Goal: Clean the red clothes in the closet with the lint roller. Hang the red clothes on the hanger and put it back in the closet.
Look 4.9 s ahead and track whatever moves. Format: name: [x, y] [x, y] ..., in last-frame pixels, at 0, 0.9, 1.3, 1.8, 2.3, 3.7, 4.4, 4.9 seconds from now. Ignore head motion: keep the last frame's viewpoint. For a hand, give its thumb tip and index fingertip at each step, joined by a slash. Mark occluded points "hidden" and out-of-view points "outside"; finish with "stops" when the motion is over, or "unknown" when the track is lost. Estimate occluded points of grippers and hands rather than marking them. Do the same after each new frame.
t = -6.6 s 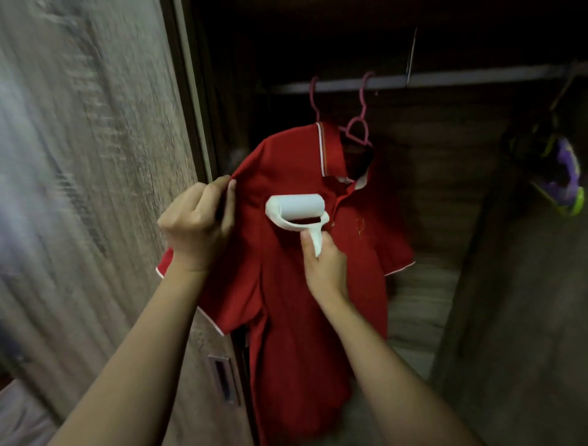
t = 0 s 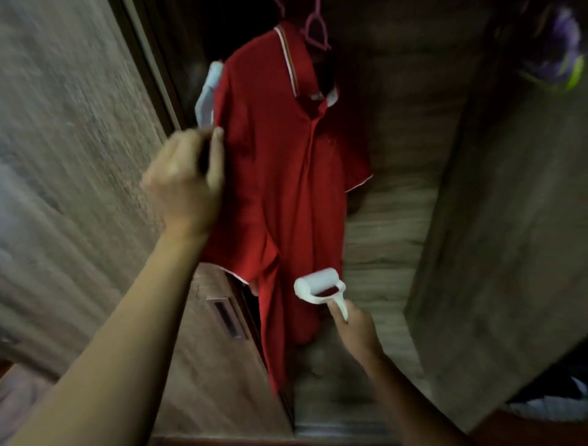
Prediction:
white lint roller: [322, 289] outside hidden hidden hidden hidden hidden hidden
red polo shirt with white trim: [285, 184] [473, 285] stops
left hand: [203, 125]/[202, 133] outside unknown
right hand: [332, 302]/[333, 311] outside unknown

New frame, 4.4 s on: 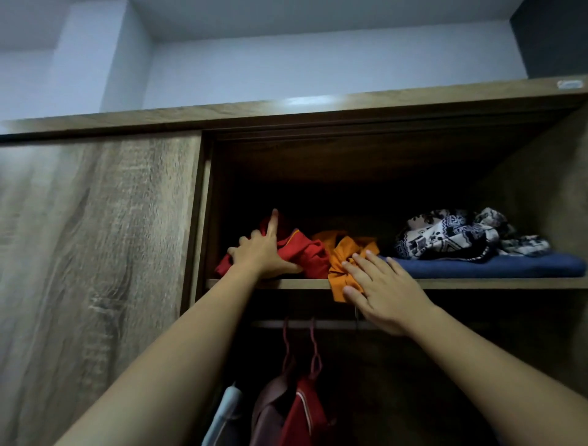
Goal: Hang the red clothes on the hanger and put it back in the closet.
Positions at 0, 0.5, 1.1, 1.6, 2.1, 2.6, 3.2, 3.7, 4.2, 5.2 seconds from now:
red polo shirt with yellow trim: [294, 254] [278, 236] outside outside outside outside outside outside outside outside
left hand: [298, 268]/[274, 209] [267, 231]/[279, 201] outside/[322, 444] outside outside outside outside [480, 420]/[466, 420] [479, 378]/[469, 388] outside
right hand: [347, 288]/[340, 251] [342, 297]/[344, 255] outside/[393, 421] outside outside outside outside outside outside outside/[513, 444]

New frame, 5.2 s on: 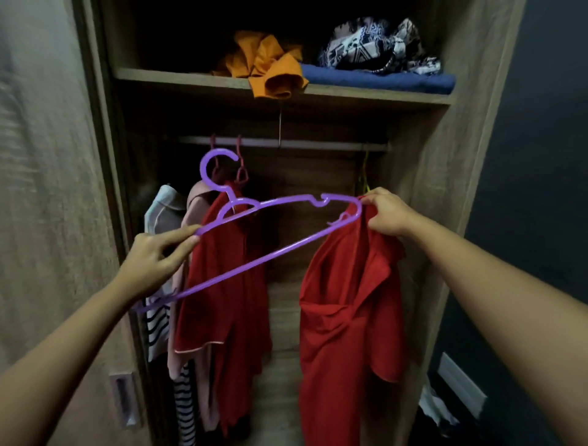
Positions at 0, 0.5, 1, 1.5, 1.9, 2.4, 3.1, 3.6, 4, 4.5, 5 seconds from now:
red polo shirt with white trim: [225, 299] [225, 299] [225, 299] [225, 299] [225, 299] [225, 299] [225, 299] [221, 277] [243, 265] [246, 259] [234, 230]
red polo shirt with yellow trim: [347, 317] [341, 328] [366, 342] [356, 366] [341, 362] [311, 348] [261, 344] [300, 309] [303, 264] [297, 257] [290, 228]
purple plastic hanger: [246, 225] [296, 237] [306, 222] [358, 270] [365, 248] [312, 228] [299, 229] [306, 208] [302, 182] [299, 165] [298, 154]
left hand: [200, 238]/[200, 227] [263, 248]/[263, 240] [315, 332]/[316, 311] [252, 301]/[275, 273] [300, 261]/[288, 242] [245, 239]/[241, 237] [258, 253]/[245, 251] [232, 221]/[221, 195] [253, 215]/[248, 188] [251, 214]/[245, 187] [236, 52]/[242, 45]
right hand: [373, 222]/[363, 203] [310, 220]/[310, 215] [315, 195]/[332, 202] [368, 249]/[386, 252] [369, 233]/[382, 248] [387, 232]/[376, 240] [278, 228]/[280, 229] [282, 233]/[298, 220] [290, 202]/[291, 193] [293, 175]/[288, 181] [309, 102]/[312, 91]

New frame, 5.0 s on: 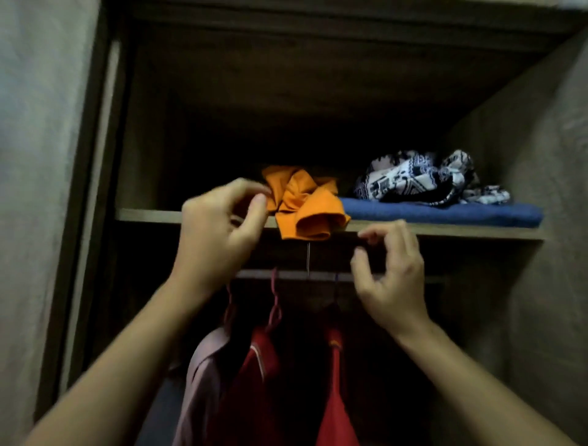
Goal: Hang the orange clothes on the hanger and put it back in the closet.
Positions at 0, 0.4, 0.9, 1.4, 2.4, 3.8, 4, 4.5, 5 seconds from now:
orange T-shirt: [303, 202] [304, 198] [288, 177] [301, 310] outside outside outside outside outside
left hand: [264, 192]/[271, 184] [284, 211]/[292, 197] [247, 157]/[245, 159] [243, 244]/[255, 207] [367, 404]/[349, 411] outside outside outside [453, 350]/[409, 332]
right hand: [359, 246]/[360, 231] [339, 193]/[337, 203] [328, 156]/[331, 168] [269, 407]/[313, 293] outside outside outside outside/[566, 434] outside/[546, 402]

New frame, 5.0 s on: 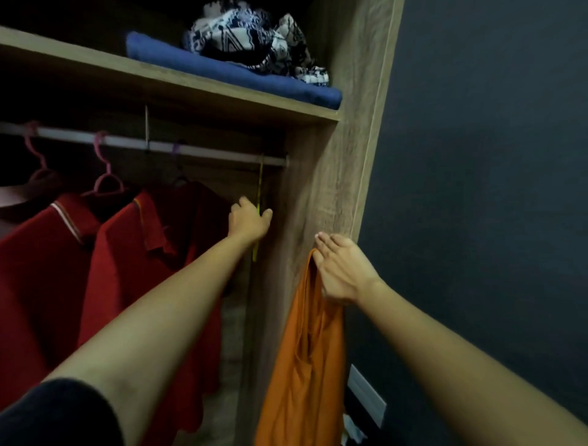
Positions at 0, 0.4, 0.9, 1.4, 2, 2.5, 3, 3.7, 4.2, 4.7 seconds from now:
red polo shirt with yellow trim: [147, 267] [147, 267] [147, 267] [147, 267] [147, 267] [147, 267] [147, 267] [147, 267] [147, 267] [151, 305]
orange T-shirt: [308, 363] [300, 370] [290, 403] [276, 394] outside [216, 445] outside outside outside [234, 325]
lime green plastic hanger: [258, 210] [248, 200] [214, 246] [104, 291] [139, 295] [137, 274] [202, 311] [182, 289] [216, 262] [248, 214]
left hand: [268, 211]/[241, 199] [245, 199]/[241, 200] [190, 251]/[190, 250] [8, 325]/[28, 300] [44, 306]/[63, 282] [146, 426]/[137, 415] [61, 363]/[71, 350] [73, 322]/[65, 284] [108, 285]/[131, 279] [159, 229]/[166, 213]
right hand: [313, 271]/[310, 237] [313, 271]/[311, 236] [313, 262]/[310, 238] [293, 261]/[297, 226] [152, 258]/[189, 250] [160, 221]/[192, 225] [222, 288]/[242, 286] [122, 303]/[149, 281] [180, 279]/[185, 273] [239, 221]/[233, 219]

